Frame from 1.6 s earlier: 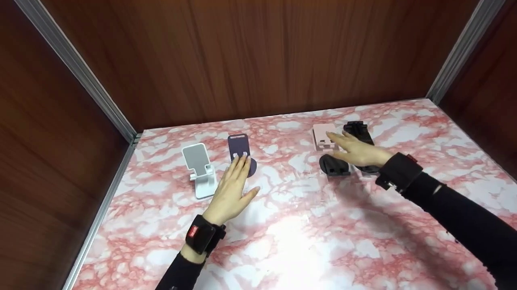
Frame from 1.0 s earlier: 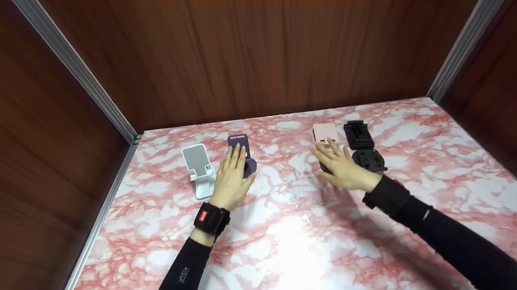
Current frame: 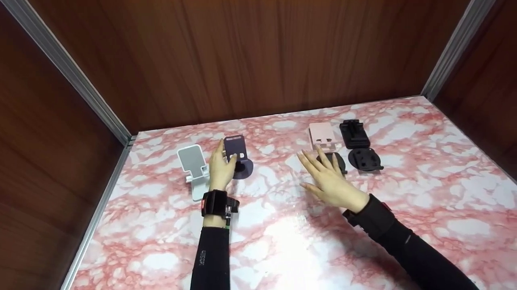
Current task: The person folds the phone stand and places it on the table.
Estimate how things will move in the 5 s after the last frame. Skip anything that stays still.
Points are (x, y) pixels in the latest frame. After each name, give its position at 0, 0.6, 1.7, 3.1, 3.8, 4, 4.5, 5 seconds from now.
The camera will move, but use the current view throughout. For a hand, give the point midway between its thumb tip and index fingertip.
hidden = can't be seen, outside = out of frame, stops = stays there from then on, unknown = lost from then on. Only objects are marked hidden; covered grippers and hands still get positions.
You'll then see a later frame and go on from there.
purple round-base phone stand: (238, 155) (244, 157) (278, 150) (281, 151) stops
left hand: (232, 144) (239, 151) (269, 142) (275, 145) (274, 148) (274, 149) (276, 151) (278, 153)
right hand: (303, 166) (292, 157) (292, 156) (294, 159) (295, 158) (297, 156) (300, 154) (302, 150)

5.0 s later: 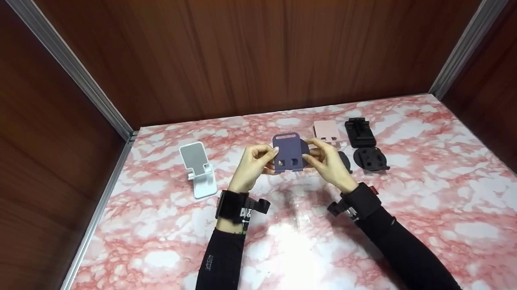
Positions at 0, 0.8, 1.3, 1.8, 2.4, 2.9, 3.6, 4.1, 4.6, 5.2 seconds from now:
purple round-base phone stand: (289, 152) (292, 153) (292, 155) (292, 155) (294, 151) (296, 155) (300, 154) (301, 153) stops
left hand: (283, 152) (286, 156) (287, 157) (288, 157) (290, 154) (293, 155) (296, 155) (297, 154) (298, 153) (296, 147)

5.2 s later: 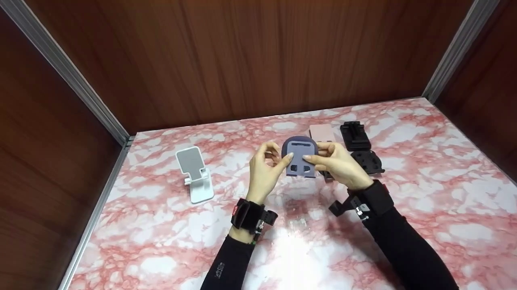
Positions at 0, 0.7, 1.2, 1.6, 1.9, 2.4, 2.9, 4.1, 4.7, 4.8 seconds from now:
purple round-base phone stand: (300, 156) (298, 159) (297, 161) (297, 161) (297, 162) (296, 163) (295, 159) (289, 144) stops
left hand: (292, 151) (293, 154) (293, 156) (293, 156) (292, 156) (291, 157) (286, 153) (245, 157) (242, 156) (238, 155)
right hand: (307, 152) (305, 156) (304, 157) (302, 157) (302, 157) (301, 157) (301, 150) (301, 135) (300, 132) (299, 131)

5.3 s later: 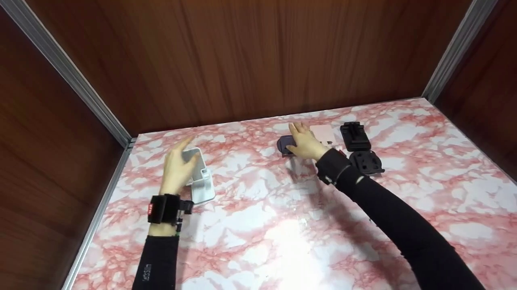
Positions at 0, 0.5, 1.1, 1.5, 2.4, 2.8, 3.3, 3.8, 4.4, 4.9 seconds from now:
white phone stand: (200, 176) (197, 175) (200, 174) (218, 170) (265, 166) (269, 166) (274, 167) (283, 169) (285, 167) (286, 162)
left hand: (200, 143) (188, 153) (194, 156) (212, 151) (255, 144) (259, 145) (265, 148) (276, 161) (278, 165) (269, 153)
right hand: (293, 132) (293, 142) (293, 157) (286, 161) (279, 179) (283, 180) (285, 178) (294, 160) stops

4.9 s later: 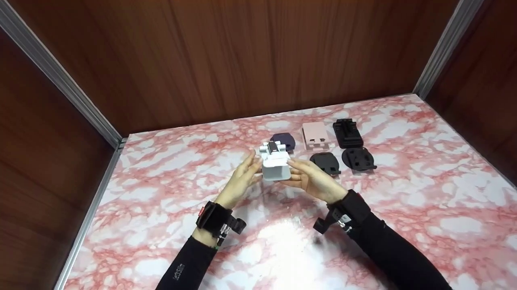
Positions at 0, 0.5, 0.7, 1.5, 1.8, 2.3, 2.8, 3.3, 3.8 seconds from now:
white phone stand: (275, 161) (274, 162) (274, 162) (274, 162) (273, 162) (273, 163) (273, 163) (283, 166) (290, 170)
left hand: (262, 151) (266, 157) (266, 158) (266, 162) (266, 163) (266, 165) (266, 166) (254, 160) (248, 164)
right hand: (284, 160) (286, 161) (288, 161) (287, 163) (286, 163) (287, 166) (287, 166) (297, 168) (301, 171)

